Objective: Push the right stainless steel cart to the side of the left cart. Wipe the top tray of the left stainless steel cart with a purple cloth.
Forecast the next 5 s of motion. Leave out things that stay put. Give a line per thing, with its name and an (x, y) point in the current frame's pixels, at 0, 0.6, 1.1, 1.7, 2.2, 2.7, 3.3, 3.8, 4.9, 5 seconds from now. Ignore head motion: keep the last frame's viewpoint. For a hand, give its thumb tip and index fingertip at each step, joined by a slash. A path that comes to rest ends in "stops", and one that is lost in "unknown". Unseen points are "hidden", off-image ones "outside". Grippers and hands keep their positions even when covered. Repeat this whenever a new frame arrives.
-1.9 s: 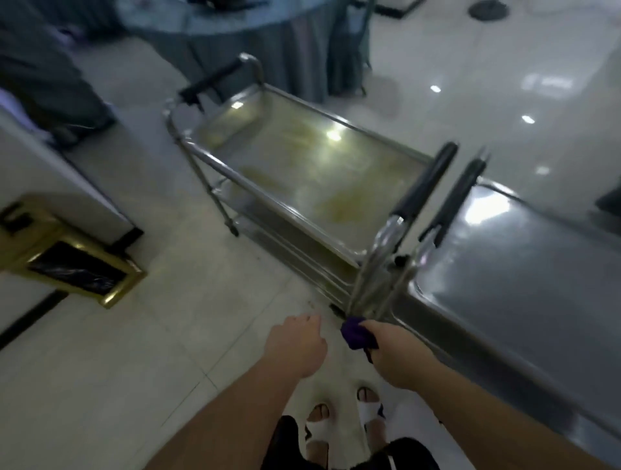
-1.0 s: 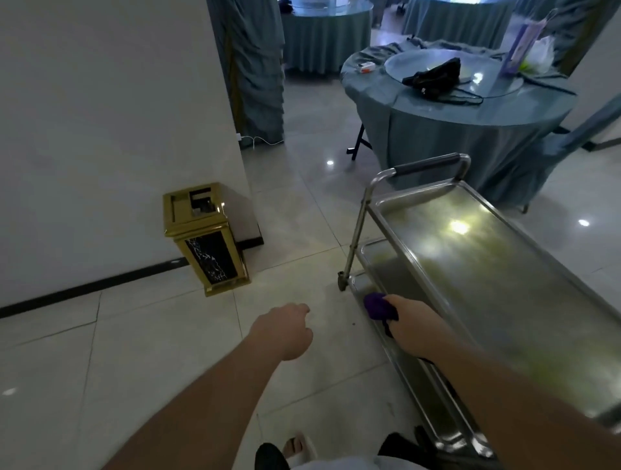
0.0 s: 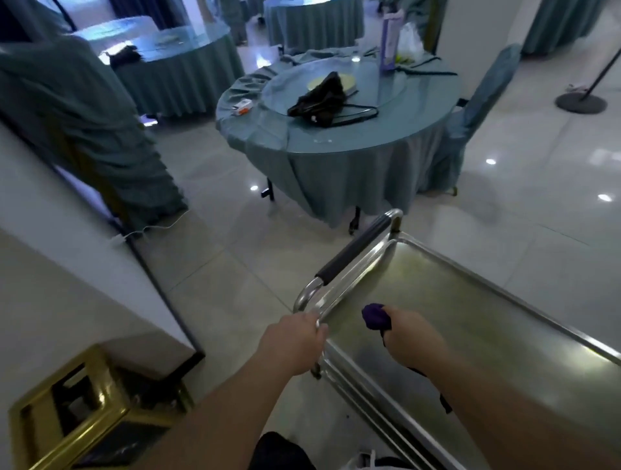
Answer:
purple cloth: (376, 318) (370, 284) (336, 325) (404, 243) (352, 321) (413, 274) (381, 336) (451, 280) (482, 299) (485, 296)
left hand: (322, 321)/(317, 328) (343, 239)/(346, 241) (379, 250)/(382, 229) (376, 244)/(381, 229) (379, 247)/(381, 228) (378, 249)/(379, 228) stops
right hand: (390, 328)/(382, 319) (369, 297)/(374, 285) (304, 323)/(321, 313) (385, 236)/(399, 234) (329, 321)/(348, 306) (390, 274)/(405, 268) (355, 341)/(374, 322) (426, 276)/(443, 270) (458, 291)/(474, 285) (464, 287)/(480, 279)

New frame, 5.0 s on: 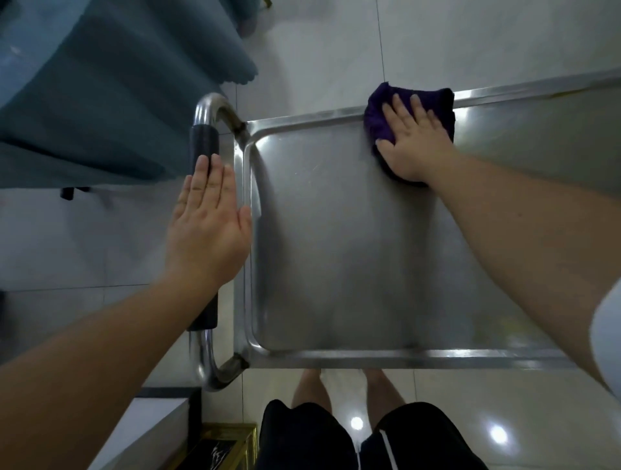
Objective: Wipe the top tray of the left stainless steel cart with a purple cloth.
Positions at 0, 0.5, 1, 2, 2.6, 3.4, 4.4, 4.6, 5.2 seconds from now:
purple cloth: (409, 128) (481, 325) (464, 125) (479, 143) (526, 298) (405, 298) (382, 260) (507, 220) (281, 235)
right hand: (380, 139)/(388, 108) (453, 355)/(454, 311) (432, 136)/(443, 106) (446, 158)/(456, 128) (495, 316)/(502, 274) (381, 322)/(389, 282) (355, 288)/(361, 251) (464, 228)/(491, 202) (250, 273)/(245, 237)

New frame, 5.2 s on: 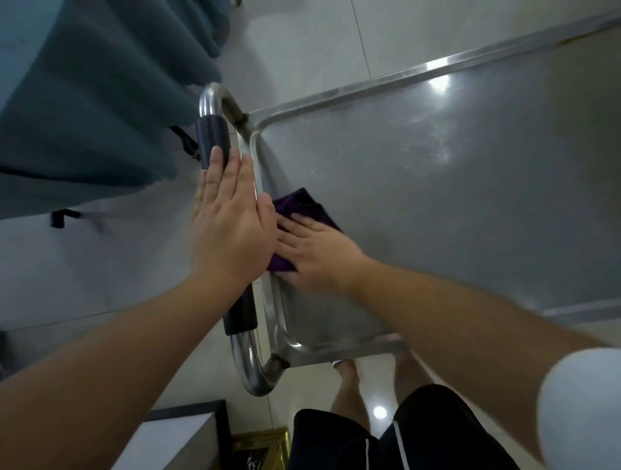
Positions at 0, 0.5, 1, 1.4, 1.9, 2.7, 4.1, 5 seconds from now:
purple cloth: (301, 225) (484, 133) (328, 152) (465, 68) (271, 146) (407, 290) outside outside
left hand: (259, 189)/(238, 150) (257, 188)/(235, 151) (259, 190)/(240, 153) (257, 191)/(238, 154) (259, 197)/(236, 161) (288, 204)/(277, 171) (490, 203)/(462, 178) (483, 203)/(450, 177)
right hand: (275, 268)/(263, 232) (432, 130)/(471, 115) (317, 189)/(306, 155) (417, 72)/(448, 49) (249, 178)/(245, 143) (390, 333)/(378, 288) outside outside

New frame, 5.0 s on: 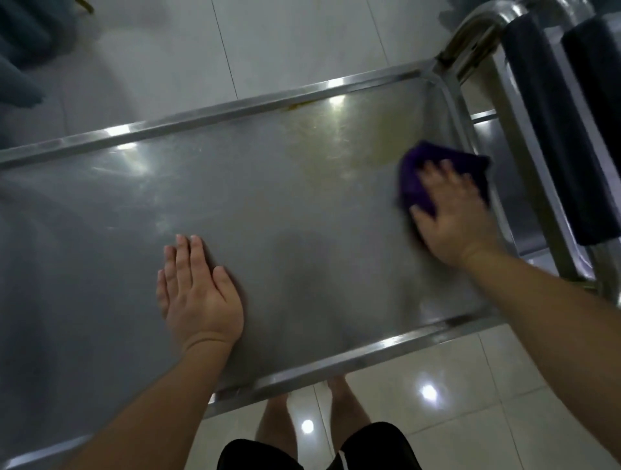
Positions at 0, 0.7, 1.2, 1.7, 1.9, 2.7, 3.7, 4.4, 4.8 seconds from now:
purple cloth: (441, 182) (312, 160) (286, 119) (388, 76) (423, 78) (315, 80) (483, 271) (401, 148) (383, 261)
right hand: (413, 207)/(421, 171) (308, 200)/(292, 165) (246, 134)/(272, 100) (358, 103)/(368, 64) (380, 82)/(409, 56) (289, 108)/(292, 72) (450, 293)/(467, 252) (375, 178)/(381, 140) (380, 300)/(360, 261)

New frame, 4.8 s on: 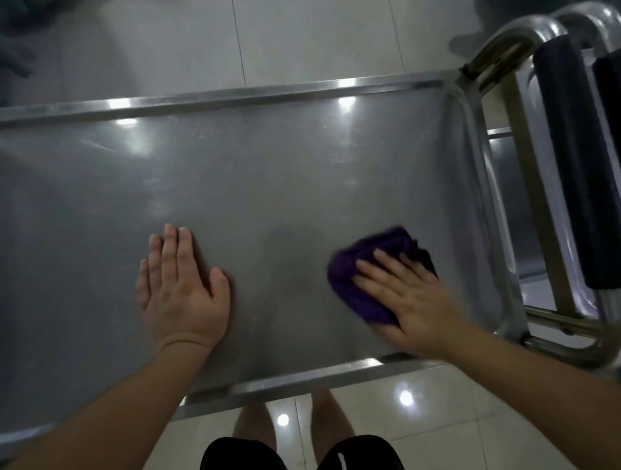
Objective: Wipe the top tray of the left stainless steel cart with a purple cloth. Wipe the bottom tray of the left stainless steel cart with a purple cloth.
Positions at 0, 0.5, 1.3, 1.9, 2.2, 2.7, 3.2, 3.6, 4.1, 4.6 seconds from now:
purple cloth: (379, 275) (347, 104) (308, 324) (217, 122) (217, 295) (214, 392) outside outside outside (105, 400)
left hand: (211, 268)/(175, 230) (211, 266)/(176, 229) (96, 288)/(77, 250) (106, 292)/(79, 253) (106, 291)/(81, 252) (92, 297)/(83, 263) outside outside outside (54, 441)/(49, 418)
right hand: (371, 316)/(356, 273) (313, 125)/(330, 89) (296, 371)/(285, 323) (179, 151)/(205, 108) (180, 336)/(198, 278) (194, 432)/(182, 383) outside outside outside (107, 413)/(111, 398)

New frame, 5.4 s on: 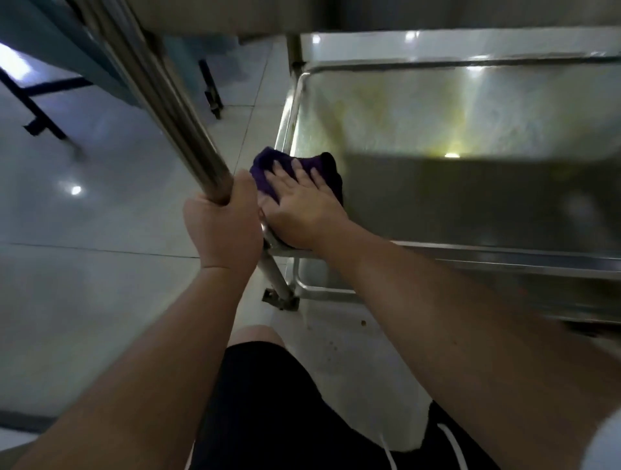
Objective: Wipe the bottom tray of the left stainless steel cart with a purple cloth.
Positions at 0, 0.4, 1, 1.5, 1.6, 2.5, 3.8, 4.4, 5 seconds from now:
purple cloth: (296, 181) (429, 205) (288, 175) (322, 142) (292, 149) (300, 196) (595, 244) outside outside
left hand: (244, 176)/(250, 204) (244, 179)/(240, 210) (246, 183)/(249, 209) (246, 183)/(242, 212) (247, 182)/(244, 212) (250, 180)/(254, 208) (495, 264)/(502, 222) outside outside
right hand: (260, 195)/(263, 169) (396, 216)/(401, 183) (261, 187)/(261, 162) (287, 138)/(308, 123) (258, 151)/(268, 134) (269, 215)/(261, 183) (567, 278)/(546, 234) outside outside

